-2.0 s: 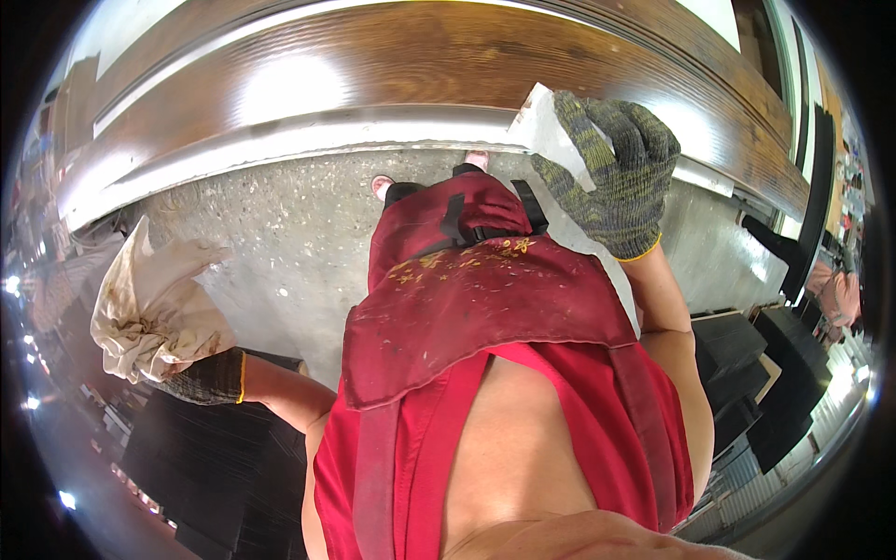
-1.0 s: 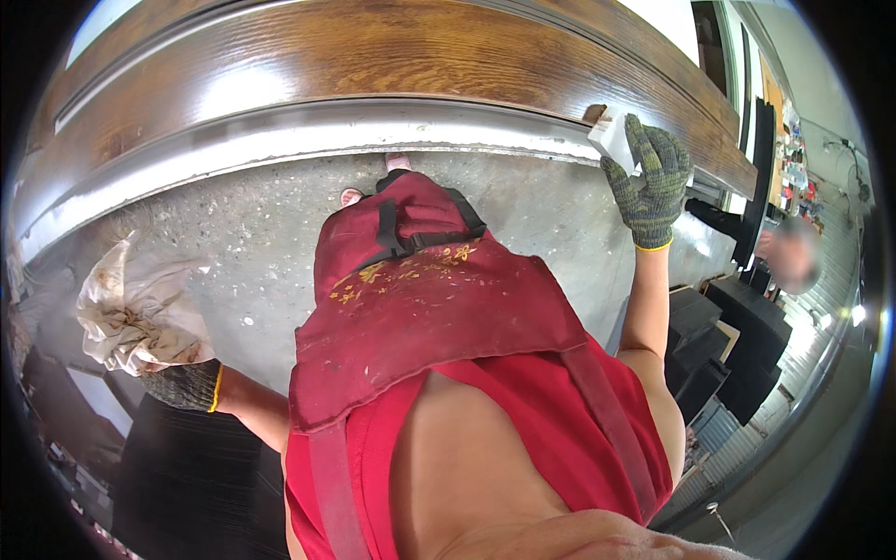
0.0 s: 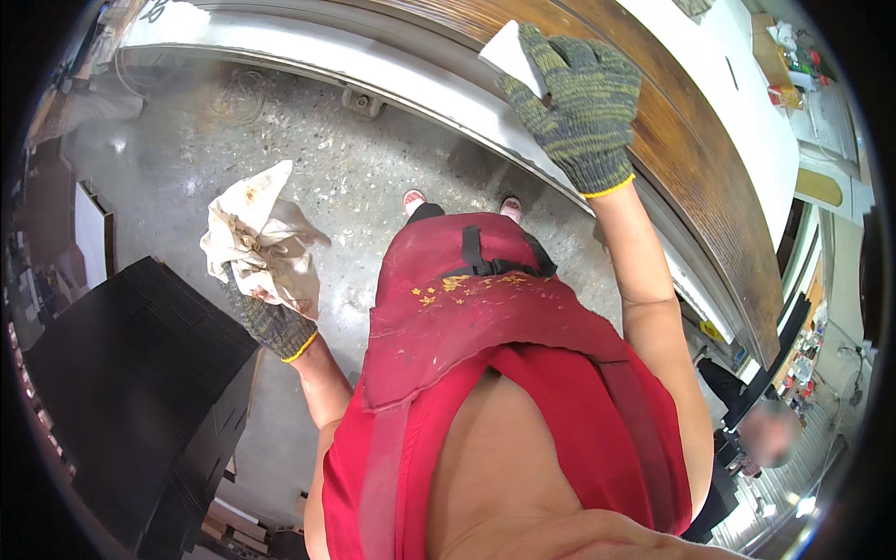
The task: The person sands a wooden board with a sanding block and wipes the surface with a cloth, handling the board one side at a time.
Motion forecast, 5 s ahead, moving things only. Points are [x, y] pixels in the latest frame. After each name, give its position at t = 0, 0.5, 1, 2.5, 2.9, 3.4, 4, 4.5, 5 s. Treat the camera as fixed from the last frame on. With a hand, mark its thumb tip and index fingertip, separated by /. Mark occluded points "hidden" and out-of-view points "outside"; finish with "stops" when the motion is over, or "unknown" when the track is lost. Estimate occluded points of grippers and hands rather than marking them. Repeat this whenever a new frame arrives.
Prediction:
white sanding block: [512, 56] [627, 170] [486, 116] [576, 154] [777, 248] [760, 179] [759, 184] [756, 181] [744, 167]
stained white cloth: [262, 241] [262, 232] [263, 222] [235, 205] [679, 311] [539, 43] [103, 89] [378, 5] outside
left hand: [264, 285]/[241, 270] [256, 245]/[237, 224] [260, 248]/[233, 224] [248, 218]/[207, 186] [636, 320]/[715, 231] [524, 156]/[551, 123] [99, 76]/[93, 65] outside outside
right hand: [510, 85]/[526, 33] [622, 196]/[650, 150] [490, 154]/[510, 82] [570, 196]/[619, 119] [752, 263]/[775, 243] [759, 196]/[766, 172] [747, 206]/[764, 188] [733, 210]/[753, 189] [726, 213]/[741, 189]

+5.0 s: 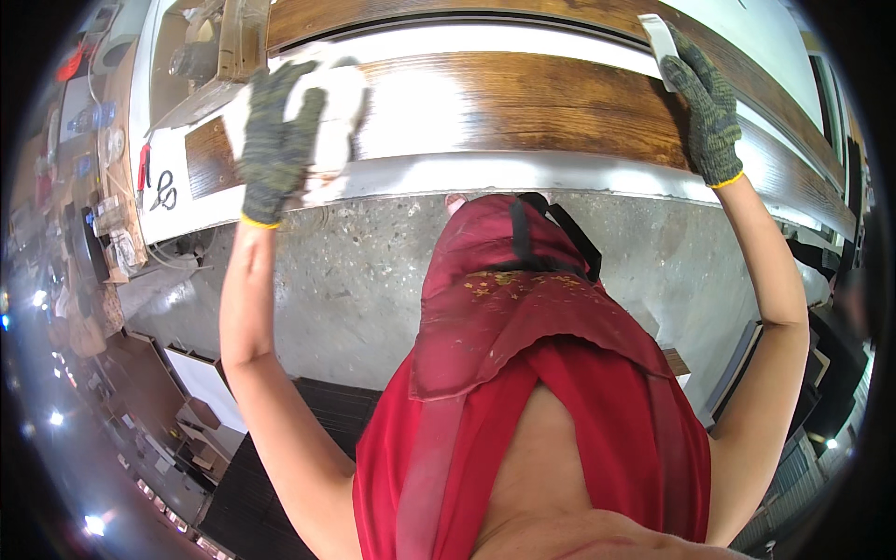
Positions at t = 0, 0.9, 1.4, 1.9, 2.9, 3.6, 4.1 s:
white sanding block: [659, 45] [659, 61] [674, 76] [608, 49] [251, 87] [244, 91] [242, 92]
stained white cloth: [308, 123] [545, 102] [545, 102] [545, 102] [481, 63] [518, 85] [760, 171]
right hand: [676, 90]/[667, 64] [663, 98]/[670, 48] [685, 109]/[686, 71] [608, 98]/[620, 45] [460, 92]/[483, 38] [422, 116]/[429, 80] [776, 163]/[788, 146]

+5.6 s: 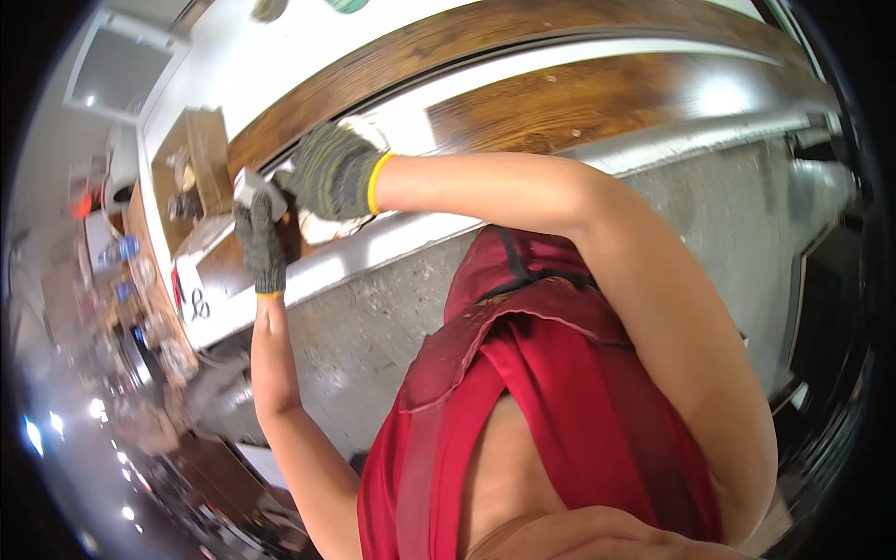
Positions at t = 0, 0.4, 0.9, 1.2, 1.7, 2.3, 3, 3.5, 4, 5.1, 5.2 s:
white sanding block: [258, 193] [254, 203] [322, 150] [260, 179] [553, 29] [613, 26] [406, 62] [384, 70] [614, 15] [698, 31] [704, 31]
stained white cloth: [343, 189] [617, 66] [595, 82] [763, 65] [765, 81] [777, 81] [820, 95] [815, 115] hidden [792, 95] [778, 102]
left hand: [261, 200]/[256, 190] [257, 204]/[257, 189] [326, 162]/[325, 137] [285, 182]/[267, 167] [547, 64]/[556, 27] [623, 49]/[623, 34] [409, 86]/[414, 54] [407, 76]/[372, 61] [631, 13]/[598, 15] [693, 62]/[709, 33] [697, 65]/[716, 33]
right hand: [307, 206]/[301, 180] [598, 64]/[604, 49] [558, 97]/[557, 70] [747, 70]/[748, 60] [753, 66]/[729, 47] [755, 79]/[757, 64] [823, 96]/[822, 94] unknown

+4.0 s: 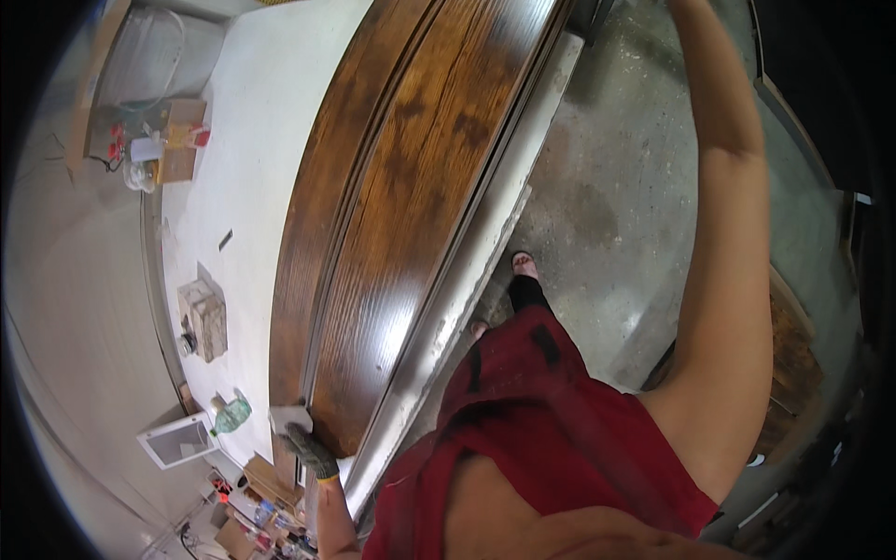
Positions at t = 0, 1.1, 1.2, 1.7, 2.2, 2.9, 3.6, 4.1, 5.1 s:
white sanding block: [290, 419] [305, 371] [304, 368] [284, 433] [284, 421] [300, 438] [291, 429] [276, 393] [295, 417]
stained white cloth: hidden [422, 252] [390, 370] [420, 300] [372, 473] [377, 445] [368, 418] [359, 438] outside
left hand: [287, 431]/[290, 413] [337, 382]/[303, 371] [340, 381]/[301, 373] [286, 440]/[290, 418] [310, 431]/[293, 419] [302, 442]/[282, 431] [309, 437]/[299, 420] [267, 402]/[287, 375] [295, 417]/[290, 408]
right hand: outside [426, 225]/[422, 203] [382, 372]/[365, 358] [424, 303]/[408, 288] [374, 497]/[361, 500] [387, 445]/[365, 444] [361, 420]/[350, 406] [336, 460]/[322, 450] outside

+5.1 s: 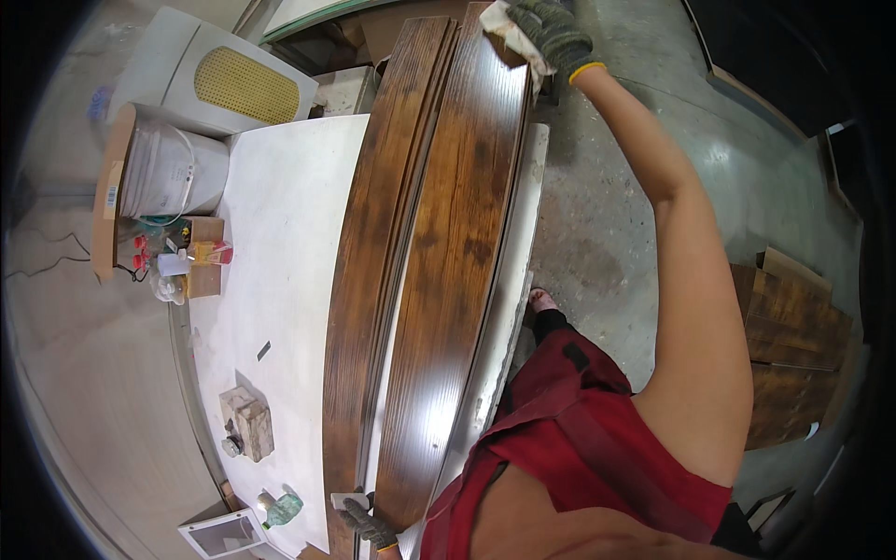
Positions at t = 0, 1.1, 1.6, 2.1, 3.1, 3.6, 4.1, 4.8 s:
white sanding block: [349, 501] [353, 491] [346, 523] [327, 514] outside outside [367, 532] [362, 548]
stained white cloth: [512, 36] [429, 376] [478, 146] [399, 457] [373, 558] [381, 535] [386, 491] [460, 29]
left hand: [349, 501]/[342, 494] [352, 497]/[352, 482] [353, 529]/[346, 521] [341, 514]/[325, 509] outside outside [367, 543]/[358, 531] [365, 544]/[359, 538]
right hand: [520, 23]/[514, 8] [405, 427]/[392, 411] [462, 124]/[436, 110] [381, 457]/[368, 455] outside [371, 541]/[363, 537] [404, 521]/[371, 499] [478, 40]/[470, 22]

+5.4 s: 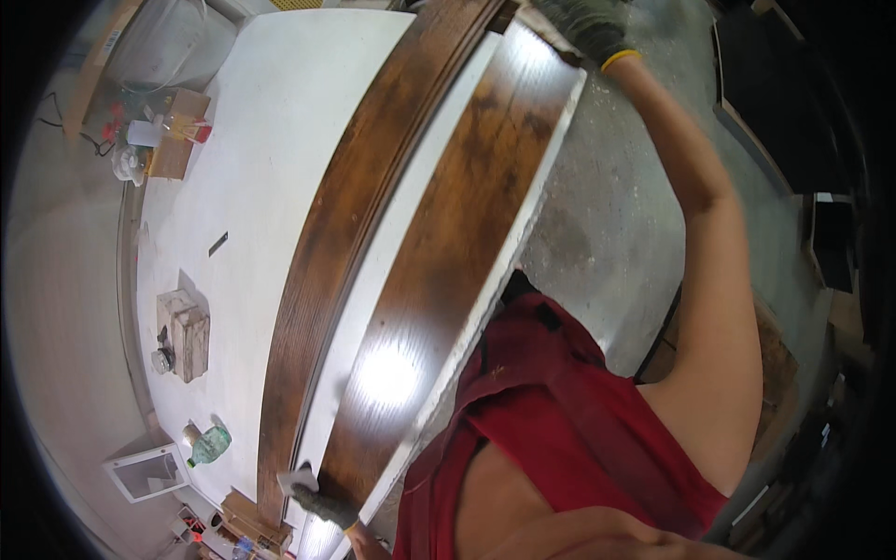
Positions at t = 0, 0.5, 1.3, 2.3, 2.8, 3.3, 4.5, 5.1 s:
white sanding block: [297, 482] [310, 436] [383, 392] [538, 307] [527, 309] [480, 338] [384, 333] [383, 324]
stained white cloth: [549, 28] [370, 404] [464, 448] [550, 366] [539, 373] [509, 393] [449, 386] [451, 380]
long brown wooden board: [392, 364] [392, 364] [392, 364] [392, 364] [392, 364] [398, 288] [355, 284] [340, 291]
left hand: [299, 490]/[297, 474] [314, 445]/[304, 420] [414, 417]/[363, 356] [320, 485]/[266, 448] unknown
right hand: [538, 5]/outside [424, 419]/[399, 414] [426, 425]/[387, 360] [552, 337]/[534, 297] [549, 342]/[521, 294] [515, 366]/[473, 323] [411, 361]/[388, 310] [407, 360]/[379, 302]

